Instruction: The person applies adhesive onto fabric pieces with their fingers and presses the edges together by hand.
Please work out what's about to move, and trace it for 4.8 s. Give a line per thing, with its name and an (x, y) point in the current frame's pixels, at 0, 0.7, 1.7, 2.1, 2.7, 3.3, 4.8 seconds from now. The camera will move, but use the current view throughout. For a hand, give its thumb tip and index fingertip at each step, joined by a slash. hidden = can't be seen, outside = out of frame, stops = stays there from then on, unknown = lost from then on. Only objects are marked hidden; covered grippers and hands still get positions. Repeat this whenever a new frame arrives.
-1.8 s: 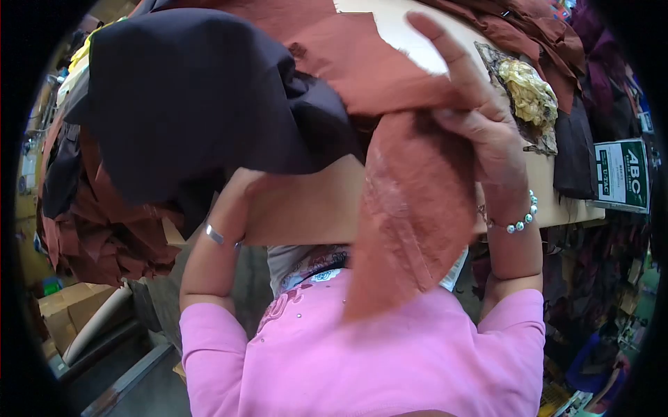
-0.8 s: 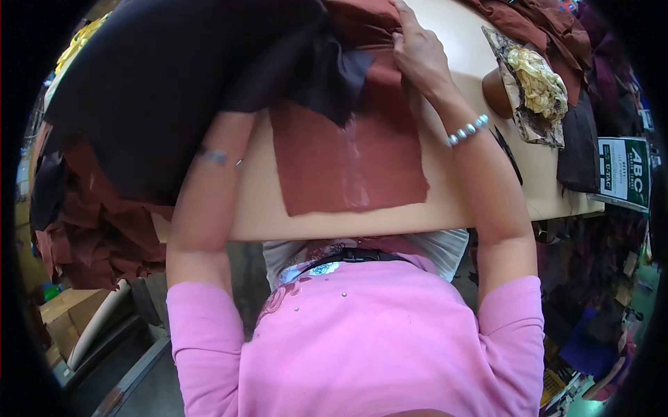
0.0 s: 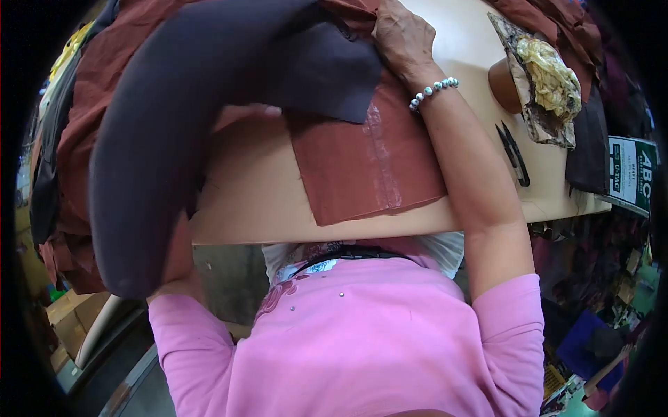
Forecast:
rust-brown fabric piece: (360, 141) (360, 110) (365, 125) (373, 122) (378, 120) (390, 131) (421, 144)
dark grey fabric piece: hidden (140, 94) (161, 117) (205, 130) (216, 129) (220, 141) (250, 107)
right hand: (391, 13)/outside (396, 9)/outside (391, 15)/outside (397, 17)/outside (403, 1)/outside (432, 82)/(434, 34) (451, 153)/(461, 114)

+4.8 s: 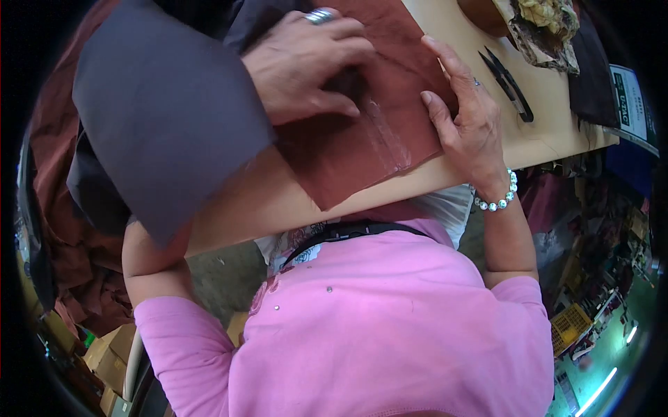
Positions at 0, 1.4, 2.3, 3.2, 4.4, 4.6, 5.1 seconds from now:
rust-brown fabric piece: (386, 89) (399, 64) (350, 16) (356, 7) (353, 29) stops
dark grey fabric piece: (172, 109) (178, 120) (170, 80) (177, 79) (177, 105) stops
left hand: (344, 100)/(369, 61) (366, 119)/(377, 107) (372, 115)/(378, 104) (369, 119)/(375, 108) (376, 127)/(379, 118) (375, 130)/(380, 120) (370, 143)/(386, 135)

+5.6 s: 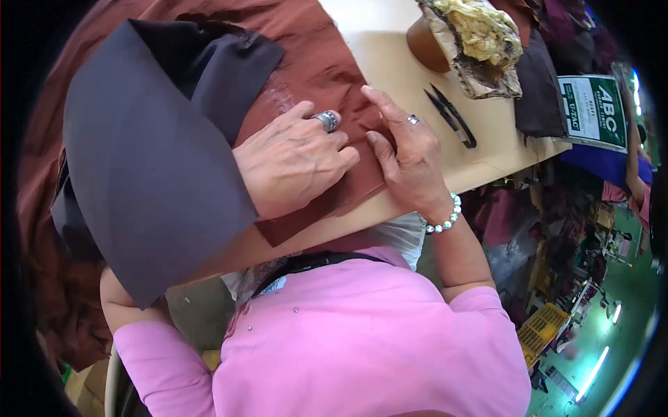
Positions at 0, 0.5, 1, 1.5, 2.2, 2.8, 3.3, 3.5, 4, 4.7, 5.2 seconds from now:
rust-brown fabric piece: (308, 78) (308, 85) (311, 89) (313, 94) (315, 93) (320, 97) (322, 99) (326, 95) (330, 95) (342, 116) (327, 129)
dark grey fabric piece: (157, 151) (162, 158) (160, 155) (165, 159) (164, 138) (167, 153) (167, 155) (171, 155) (172, 154) (153, 153) (145, 150)
left hand: (322, 171)/(327, 164) (326, 181)/(333, 169) (322, 184)/(328, 176) (315, 193)/(339, 191) (313, 195)/(338, 189) (320, 192)/(350, 177) (317, 183)/(337, 171) (316, 176)/(338, 163) (320, 169)/(341, 163) (297, 145)/(318, 133) (282, 119)/(295, 114)

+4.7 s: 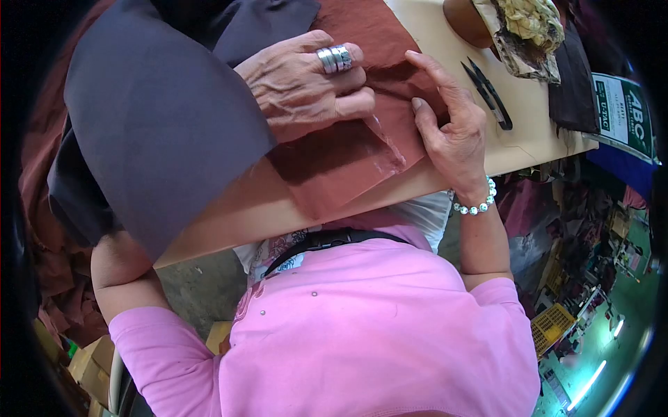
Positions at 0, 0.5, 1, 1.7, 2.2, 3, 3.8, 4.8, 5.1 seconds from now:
rust-brown fabric piece: (376, 78) (359, 91) (359, 78) (363, 83) (358, 91) (360, 87) (365, 92) stops
dark grey fabric piece: (162, 115) (152, 111) (178, 120) (182, 123) (181, 128) (184, 133) (186, 127) (187, 132) (183, 131)
left hand: (324, 108)/(348, 96) (308, 79)/(323, 74) (348, 156)/(374, 148) (350, 166)/(385, 162) (345, 177)/(381, 172) (337, 171)/(372, 143) (317, 131)/(358, 103) (310, 118)/(346, 86) (307, 134)/(356, 112)
right hand: (417, 101)/(410, 53) (418, 102)/(411, 55) (413, 114)/(417, 58) (418, 127)/(416, 73) (418, 123)/(416, 76) (420, 125)/(415, 77) (418, 92)/(414, 31) (406, 59)/(401, 8) (402, 56)/(400, 3)

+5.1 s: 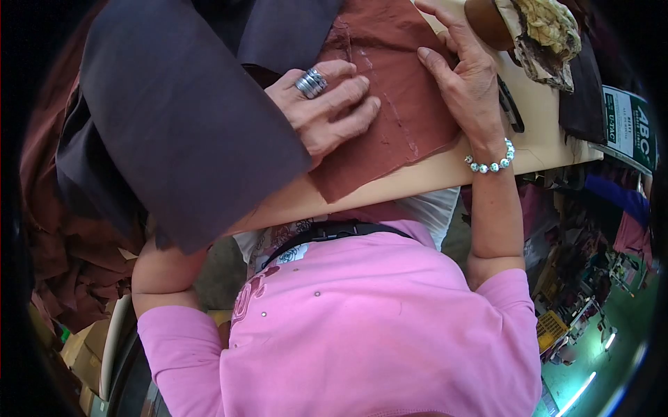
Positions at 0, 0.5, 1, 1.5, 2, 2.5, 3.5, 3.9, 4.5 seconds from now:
rust-brown fabric piece: (384, 83) (346, 70) (350, 69) (351, 86) (366, 84) (390, 100) (376, 95) (369, 89) (370, 86)
dark grey fabric piece: (193, 109) (161, 80) (157, 76) (129, 156) (143, 127) (154, 125) (145, 104) (136, 102) (132, 103)
left hand: (322, 120)/(374, 102) (246, 21)/(265, 4) (291, 1)/outside (265, 56)/(260, 30) (311, 89)/(323, 55) (345, 87)/(386, 87) (326, 65)/(356, 57) (317, 52)/(347, 45) (301, 37)/(336, 28)
right hand: (423, 51)/outside (420, 56)/(404, 7) (437, 76)/(432, 20) (436, 71)/(434, 20) (430, 66)/(433, 16) (411, 42)/outside (414, 45)/outside stops

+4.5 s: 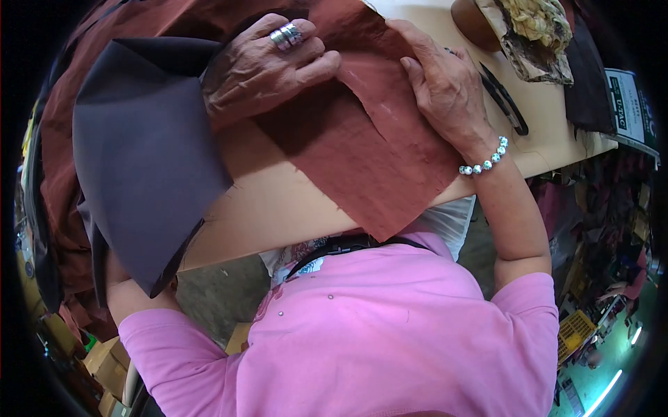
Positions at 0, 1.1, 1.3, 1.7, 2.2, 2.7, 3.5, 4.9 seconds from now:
rust-brown fabric piece: (365, 109) (361, 116) (349, 109) (356, 111) (372, 113) (383, 115) (388, 117) (387, 120)
dark grey fabric piece: (151, 146) (172, 156) (176, 155) (190, 150) (197, 159) (205, 151) stops
left hand: (295, 71)/(325, 58) (293, 103)/(307, 81) (293, 99)/(307, 80) (290, 89)/(306, 64) (322, 131)/(350, 115) (329, 120)/(371, 98) (330, 129)/(375, 108) (326, 125)/(363, 103)
right hand: (405, 62)/(388, 21) (352, 26)/outside (337, 13)/outside (344, 20)/outside (400, 50)/outside (412, 64)/(412, 2) (413, 64)/(408, 6) (410, 64)/(398, 4)

